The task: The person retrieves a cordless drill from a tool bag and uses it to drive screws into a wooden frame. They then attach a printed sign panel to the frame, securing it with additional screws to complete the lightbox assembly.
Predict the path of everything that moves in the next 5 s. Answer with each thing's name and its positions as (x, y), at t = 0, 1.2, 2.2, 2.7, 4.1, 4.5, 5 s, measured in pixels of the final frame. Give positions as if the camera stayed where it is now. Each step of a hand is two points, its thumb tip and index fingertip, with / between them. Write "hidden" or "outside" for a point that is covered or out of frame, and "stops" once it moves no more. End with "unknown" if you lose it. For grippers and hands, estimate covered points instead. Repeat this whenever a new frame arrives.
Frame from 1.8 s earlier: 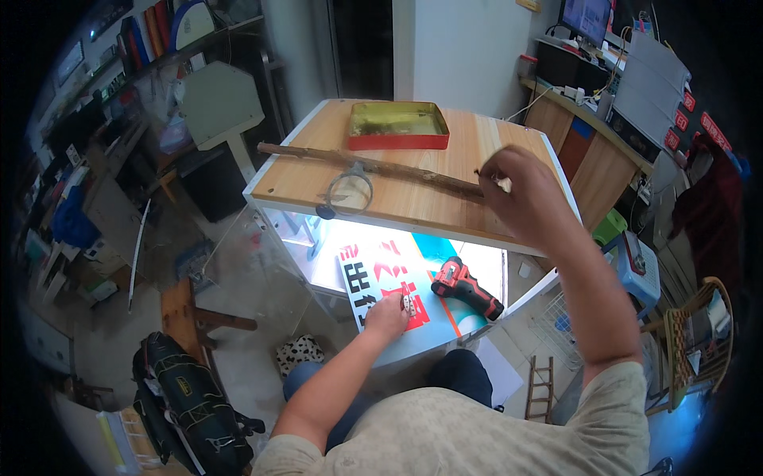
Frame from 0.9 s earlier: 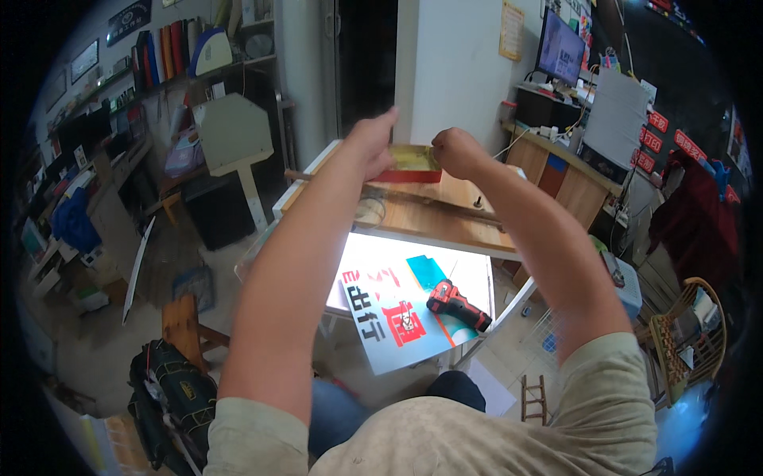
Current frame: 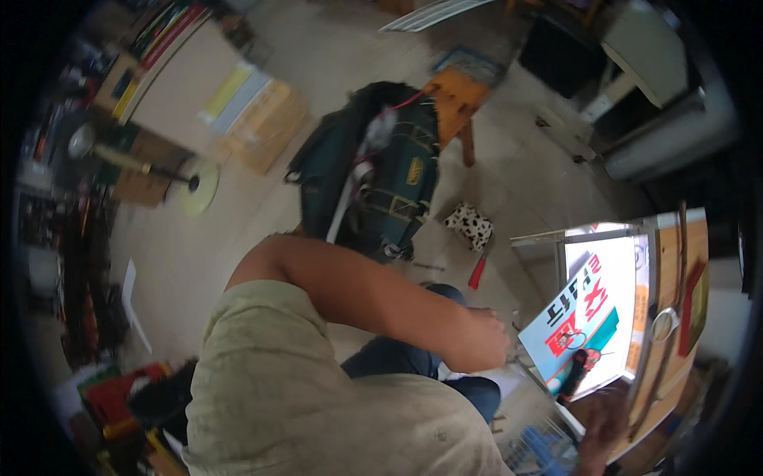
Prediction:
left hand: (468, 369)/(476, 355) (272, 442)/(281, 446) (186, 386)/(192, 385) (122, 362)/(129, 364) (132, 334)/(134, 336) (120, 335)/(122, 333) (117, 339)/(120, 336)
right hand: (601, 409)/(597, 405) (370, 361)/(373, 348) (152, 201)/(158, 198) (113, 232)/(117, 229) (101, 296)/(103, 297) (103, 324)/(103, 321) (103, 303)/(105, 302)

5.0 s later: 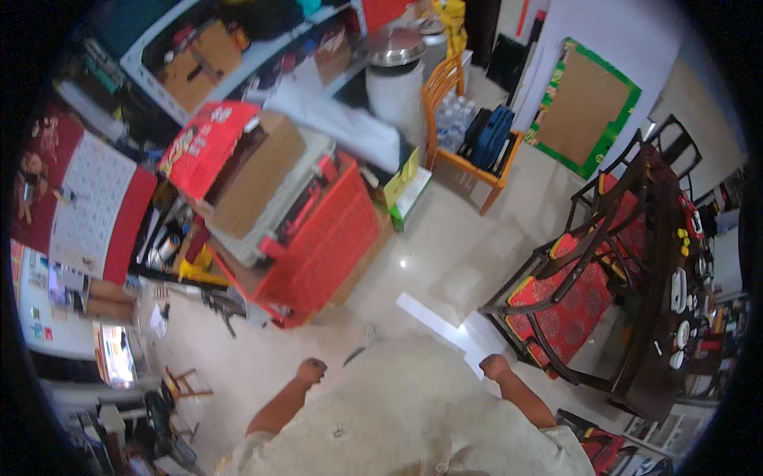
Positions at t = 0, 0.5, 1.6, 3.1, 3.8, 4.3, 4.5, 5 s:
left hand: (325, 366)/(324, 370) (338, 383)/(334, 383) (286, 449)/(292, 450) (171, 437)/(168, 434) (163, 431)/(164, 430) stops
right hand: (483, 370)/(485, 369) (495, 360)/(497, 355) (315, 329)/(321, 327) (159, 406)/(159, 405) (157, 410)/(156, 407) (162, 415)/(162, 415) (161, 410)/(162, 411) (166, 421)/(165, 420)

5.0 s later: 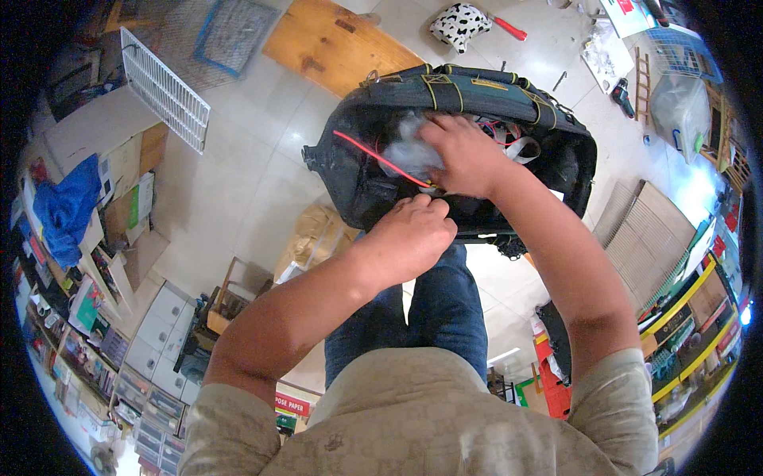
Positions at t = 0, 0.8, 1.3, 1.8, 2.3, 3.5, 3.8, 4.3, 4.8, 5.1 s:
clear plastic bag: (409, 149) (434, 161) (401, 163) (430, 151) stops
left hand: (435, 239)/(436, 235) (442, 234)/(441, 230) (444, 235)/(445, 229) (449, 238)/(447, 236) (447, 243)/(445, 239) (448, 244)/(445, 241) (447, 241)/(443, 239) (426, 232)/(436, 216) (485, 273)/(497, 287) (550, 319)/(549, 322)
right hand: (441, 170)/(430, 139) (473, 196)/(461, 175) (412, 173)/(417, 144) (419, 135)/(422, 122) (423, 120)/(428, 118) (412, 113)/(414, 106) (417, 114)/(420, 110) (481, 157)/(475, 152) (477, 336)/(480, 322) (544, 352)/(552, 345)

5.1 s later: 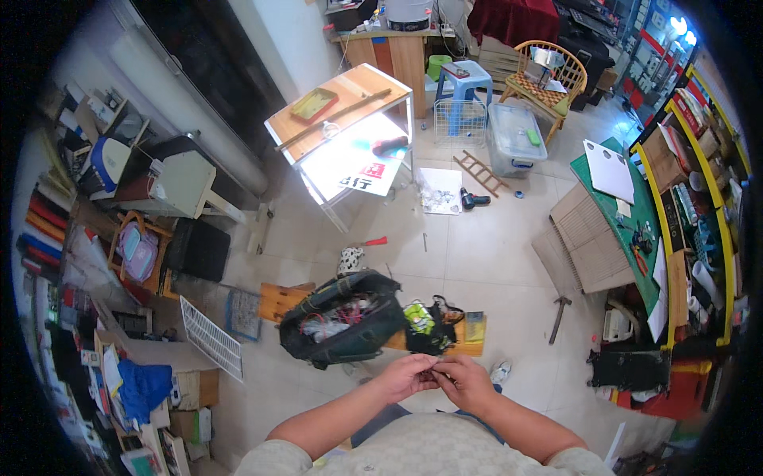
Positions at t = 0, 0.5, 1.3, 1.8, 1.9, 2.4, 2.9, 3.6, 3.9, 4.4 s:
dark blue cordless drill: (473, 199) (473, 199) (473, 199) (473, 199) (473, 199) (473, 199) (472, 182) (427, 151) (422, 154) (454, 163)
small screw: hidden (574, 333) (481, 197) (439, 200) hidden hidden hidden (393, 182) (391, 183) hidden
left hand: (431, 359)/(441, 363) (572, 325)/(572, 328) (475, 197)/(475, 195) (433, 199)/(434, 200) (434, 202)/(434, 203) (412, 213)/(411, 215) (407, 217)/(407, 217) (390, 186)/(392, 182) (387, 188)/(390, 184) (383, 192)/(384, 190)
right hand: (437, 378)/(435, 369) (592, 338)/(594, 330) (562, 213)/(560, 211) (516, 200)/(515, 201) (513, 202)/(513, 203) (484, 222)/(477, 210) (478, 191)/(474, 184) (443, 166)/(434, 164) (438, 167)/(428, 166) (468, 170)/(453, 158)

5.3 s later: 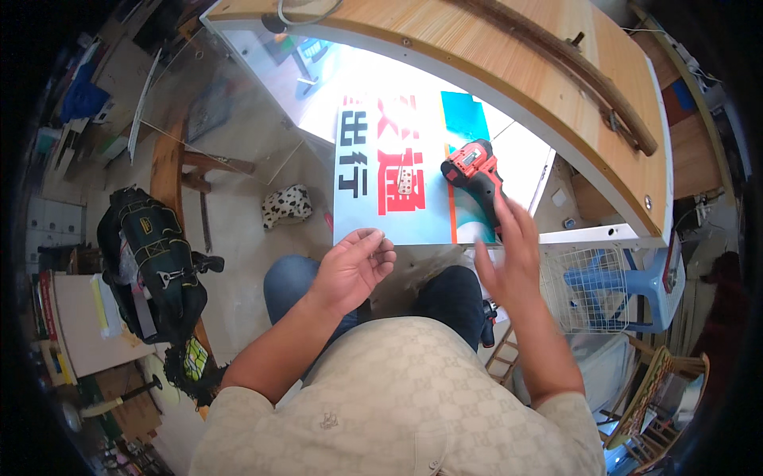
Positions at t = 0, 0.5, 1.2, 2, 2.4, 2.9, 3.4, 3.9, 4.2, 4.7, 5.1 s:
red and black cordless driver: (477, 176) (477, 189) (497, 315) (511, 322) (522, 307) (529, 230) (511, 176) (505, 162) (502, 157) (495, 154) (472, 138)
small screw: hidden hidden (382, 208) (396, 220) (423, 192) (430, 171) (431, 164) (428, 164) (429, 166) (429, 168) hidden
left hand: (372, 235)/(379, 234) (346, 224)/(353, 222) (370, 207)/(381, 210) (384, 210)/(398, 220) (387, 200)/(391, 202) (398, 183)/(397, 174) (412, 177)/(411, 170) (414, 176)/(410, 167) (414, 178)/(410, 169) stops
right hand: (488, 245)/(503, 210) (489, 226)/(505, 172) (473, 342)/(471, 308) (491, 339)/(484, 322) (495, 329)/(501, 288) (519, 258)/(512, 233) (504, 209)/(497, 199) (502, 193)/(497, 186) (502, 186)/(497, 194) (493, 183)/(496, 192) (473, 161)/(490, 169)

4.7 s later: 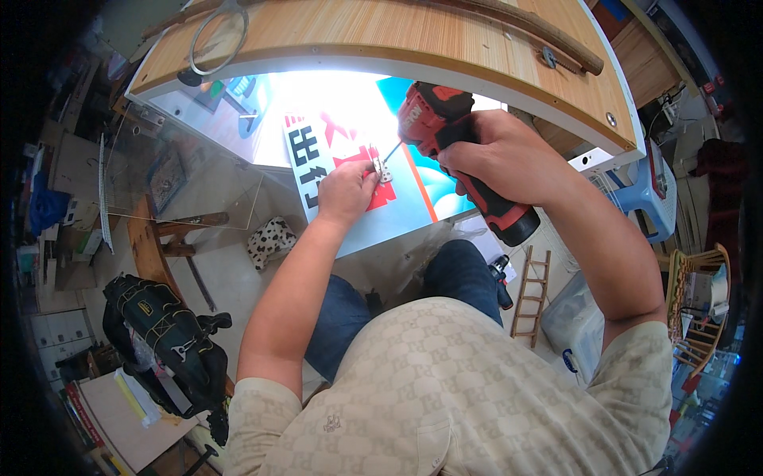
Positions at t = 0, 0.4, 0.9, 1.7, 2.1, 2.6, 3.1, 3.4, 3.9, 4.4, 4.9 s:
red and black cordless driver: (444, 126) (416, 118) (407, 116) (412, 113) (411, 113) (409, 116) (415, 124) (411, 124) (410, 122) stops
right hand: (451, 155)/(459, 161) (424, 140)/(445, 141) (416, 141)/(433, 134) (419, 140)/(430, 130) (420, 140)/(429, 131) (419, 141)/(431, 131) (428, 156)/(440, 150) (424, 162)/(435, 151) (423, 156)/(440, 149) (420, 157)/(435, 147) (425, 159)/(436, 144)

